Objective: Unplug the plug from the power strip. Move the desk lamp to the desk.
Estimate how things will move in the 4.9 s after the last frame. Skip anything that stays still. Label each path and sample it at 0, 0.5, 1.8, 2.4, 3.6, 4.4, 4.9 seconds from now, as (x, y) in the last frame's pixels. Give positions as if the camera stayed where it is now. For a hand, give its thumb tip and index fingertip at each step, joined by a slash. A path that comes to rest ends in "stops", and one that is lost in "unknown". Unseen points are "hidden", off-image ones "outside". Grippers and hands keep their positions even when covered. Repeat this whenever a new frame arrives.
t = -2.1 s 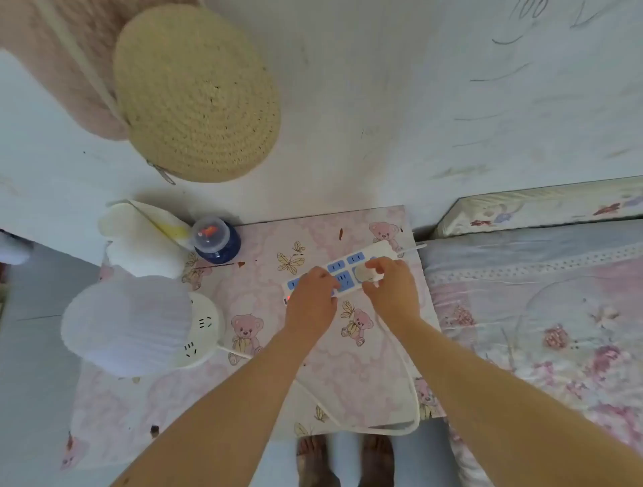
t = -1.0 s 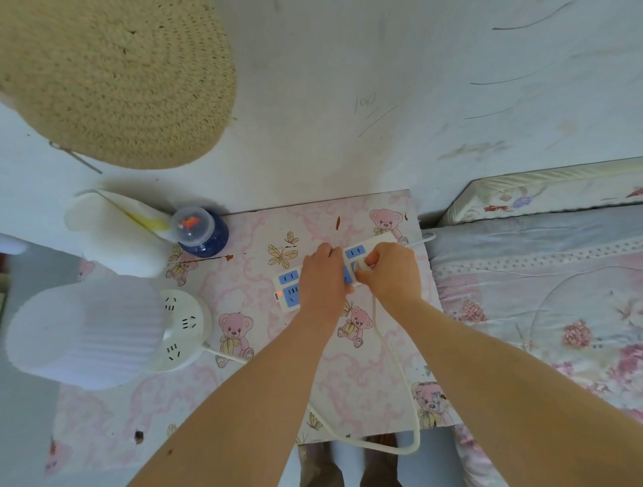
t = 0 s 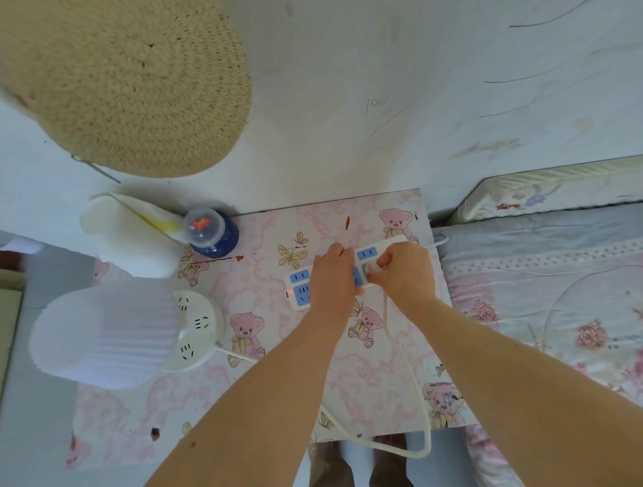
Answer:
white desk lamp with pleated shade: (129, 333) (129, 333) (129, 333) (143, 330) (112, 369) outside hidden
white power plug with cord: (372, 268) (387, 257) (235, 291) (137, 277) (89, 313) hidden hidden
left hand: (363, 287)/(351, 263) (364, 290)/(352, 263) (199, 331)/(214, 311) (38, 332)/(26, 297) outside unknown
right hand: (372, 271)/(379, 269) (387, 257)/(391, 253) (243, 309)/(230, 285) (134, 293)/(147, 275) (87, 336)/(105, 312) unknown

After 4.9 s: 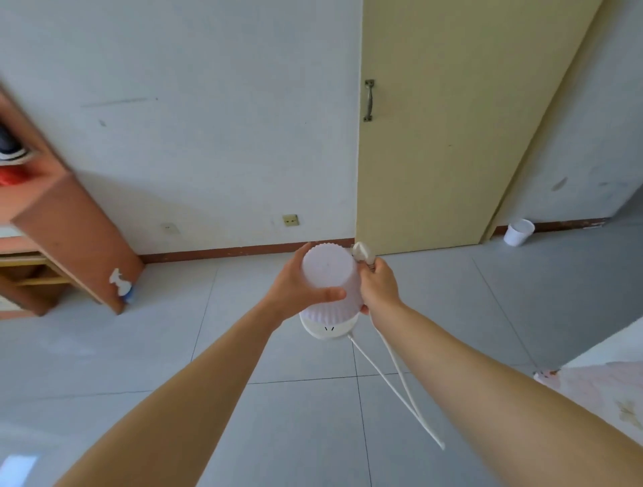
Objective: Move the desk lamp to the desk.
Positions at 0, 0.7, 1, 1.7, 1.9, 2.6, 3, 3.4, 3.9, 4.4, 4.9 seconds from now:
white desk lamp with pleated shade: (331, 289) (201, 273) (162, 260) (61, 255) (39, 252) outside (2, 203) (19, 196) (32, 192) (32, 191) (30, 187)
white power plug with cord: (363, 252) (202, 224) (155, 206) (35, 200) (9, 196) outside outside outside outside stops
left hand: (346, 294)/(326, 245) (184, 256)/(160, 229) (143, 233)/(114, 216) (18, 221)/outside outside outside outside outside outside outside outside
right hand: (362, 261)/(357, 265) (207, 237)/(200, 232) (162, 216)/(154, 216) (40, 208)/(32, 210) (11, 202)/(7, 205) outside outside outside outside outside outside

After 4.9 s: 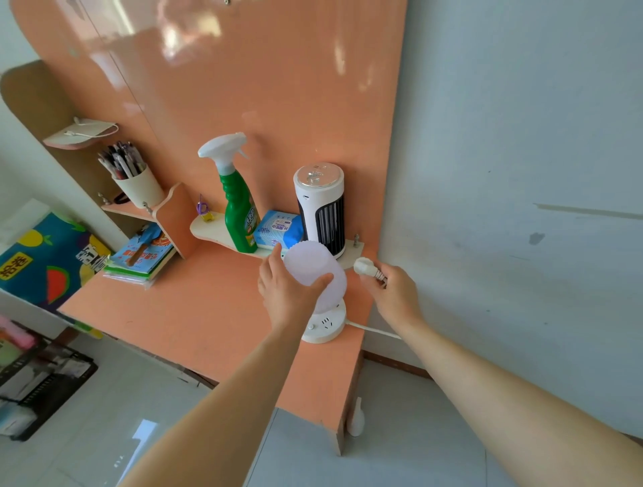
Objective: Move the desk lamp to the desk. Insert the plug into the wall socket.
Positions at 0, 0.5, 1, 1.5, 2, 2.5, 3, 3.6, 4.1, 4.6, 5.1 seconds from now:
white desk lamp with pleated shade: (318, 288) (289, 285) stops
white power plug with cord: (366, 268) (423, 297) (490, 318) (506, 362) (466, 374) (449, 370) (447, 373) (445, 369) (441, 366) stops
left hand: (331, 273)/(277, 245) (358, 297)/(372, 281) (452, 320)/(464, 310) (488, 376)/(498, 360) (458, 386)/(462, 372) (443, 378)/(447, 371) (443, 376)/(442, 376) (444, 371)/(441, 373) (440, 367)/(438, 370) stops
right hand: (363, 270)/(361, 266) (425, 302)/(431, 283) (490, 321)/(495, 319) (500, 370)/(515, 369) (458, 377)/(468, 380) (452, 371)/(445, 370) (446, 375)/(445, 373) (449, 376)/(447, 370) (451, 384)/(444, 368) stops

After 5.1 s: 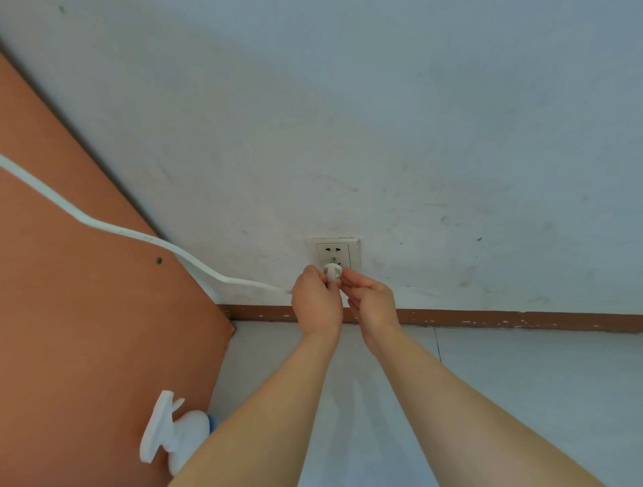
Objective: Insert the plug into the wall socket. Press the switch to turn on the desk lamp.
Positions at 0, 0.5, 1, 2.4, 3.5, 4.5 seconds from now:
left hand: (332, 275)/(327, 283) (333, 272)/(327, 276) (334, 270)/(332, 273) (318, 228)/(324, 232) (252, 112)/(276, 112) unknown
right hand: (352, 296)/(343, 272) (355, 293)/(342, 271) (357, 301)/(341, 268) (343, 229)/(331, 225) (312, 79)/(276, 82) unknown

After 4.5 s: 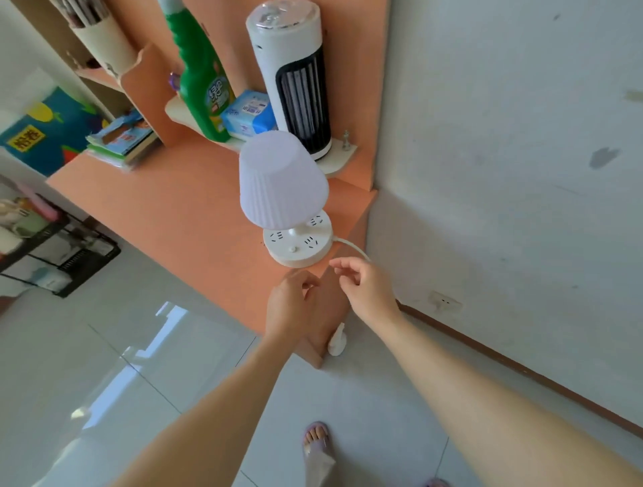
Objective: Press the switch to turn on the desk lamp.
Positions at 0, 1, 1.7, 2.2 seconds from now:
left hand: (310, 291)/(319, 286) (274, 279)/(290, 247) (273, 283)/(288, 248) (271, 285)/(288, 249)
right hand: (348, 276)/(329, 264) (323, 274)/(304, 251) (323, 274)/(304, 250) (321, 279)/(304, 251)

